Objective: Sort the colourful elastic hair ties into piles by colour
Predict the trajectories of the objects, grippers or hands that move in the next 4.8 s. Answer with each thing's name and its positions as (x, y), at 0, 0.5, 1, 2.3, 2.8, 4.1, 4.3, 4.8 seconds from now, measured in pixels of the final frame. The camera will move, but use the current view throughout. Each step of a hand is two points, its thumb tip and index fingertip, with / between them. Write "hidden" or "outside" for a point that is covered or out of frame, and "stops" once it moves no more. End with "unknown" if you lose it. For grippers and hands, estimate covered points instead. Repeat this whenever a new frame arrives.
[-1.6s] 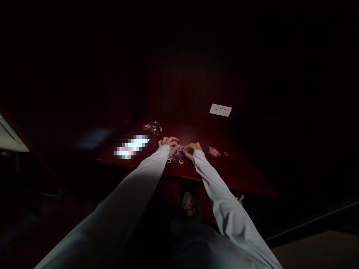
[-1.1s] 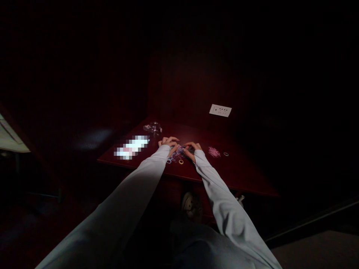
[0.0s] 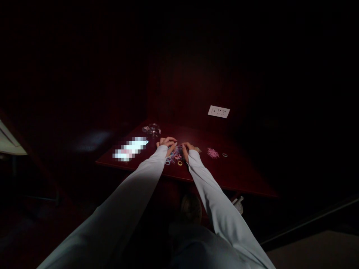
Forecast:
small elastic hair tie: hidden (180, 148) (201, 148) hidden hidden hidden hidden hidden
right hand: (183, 145)/(180, 146) (180, 146)/(180, 150) (198, 146)/(201, 151) (181, 151)/(179, 150) (176, 153)/(175, 151) (180, 145)/(179, 148) (180, 145)/(180, 148) (181, 150)/(179, 149)

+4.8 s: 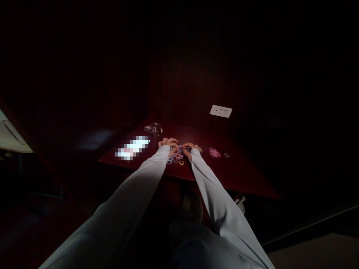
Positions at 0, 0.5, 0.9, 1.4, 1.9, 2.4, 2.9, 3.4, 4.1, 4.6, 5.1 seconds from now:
left hand: (176, 149)/(177, 153) (176, 148)/(177, 152) (176, 148)/(177, 152) (178, 151)/(177, 153) (178, 151)/(177, 153) (183, 151)/(177, 156) (179, 152)/(178, 155) (178, 151)/(176, 153) (178, 150)/(176, 153) (177, 148)/(178, 149) (178, 146)/(179, 148)

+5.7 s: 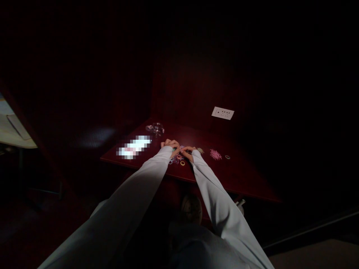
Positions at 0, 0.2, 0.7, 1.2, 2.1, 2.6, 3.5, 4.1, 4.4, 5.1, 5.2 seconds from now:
small elastic hair tie: hidden hidden (180, 151) (182, 151) (190, 142) (203, 149) hidden hidden hidden hidden hidden
right hand: (178, 148)/(179, 151) (177, 148)/(179, 152) (178, 149)/(180, 153) (178, 148)/(181, 153) (189, 143)/(190, 148) (201, 146)/(203, 152) (186, 151)/(187, 150) (187, 149)/(188, 152) (189, 148)/(189, 151) (186, 145)/(185, 147) (184, 145)/(183, 147)

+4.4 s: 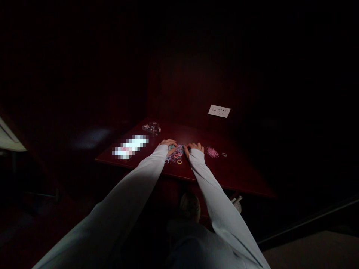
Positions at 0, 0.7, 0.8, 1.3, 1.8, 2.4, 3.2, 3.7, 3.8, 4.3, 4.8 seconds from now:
right hand: (185, 146)/(186, 149) (183, 144)/(182, 146) (180, 143)/(180, 146) (177, 144)/(176, 148) (185, 141)/(184, 145) (184, 147)/(184, 147) (181, 144)/(182, 148) (178, 149)/(181, 150) (178, 149)/(181, 151) (180, 145)/(181, 148) (179, 146)/(178, 148)

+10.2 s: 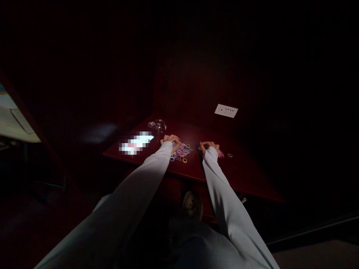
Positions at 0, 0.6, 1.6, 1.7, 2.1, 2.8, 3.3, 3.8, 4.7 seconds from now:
left hand: (179, 143)/(178, 146) (177, 144)/(177, 143) (173, 136)/(176, 139) (173, 136)/(176, 140) (172, 135)/(176, 140) (179, 143)/(181, 145) (180, 143)/(180, 147) stops
right hand: (200, 143)/(200, 146) (203, 145)/(203, 147) (180, 147)/(182, 148) (183, 145)/(184, 146) (186, 144)/(187, 142) (187, 145)/(187, 144) (186, 144)/(186, 146) (186, 147)/(184, 146) (186, 148)/(183, 150)

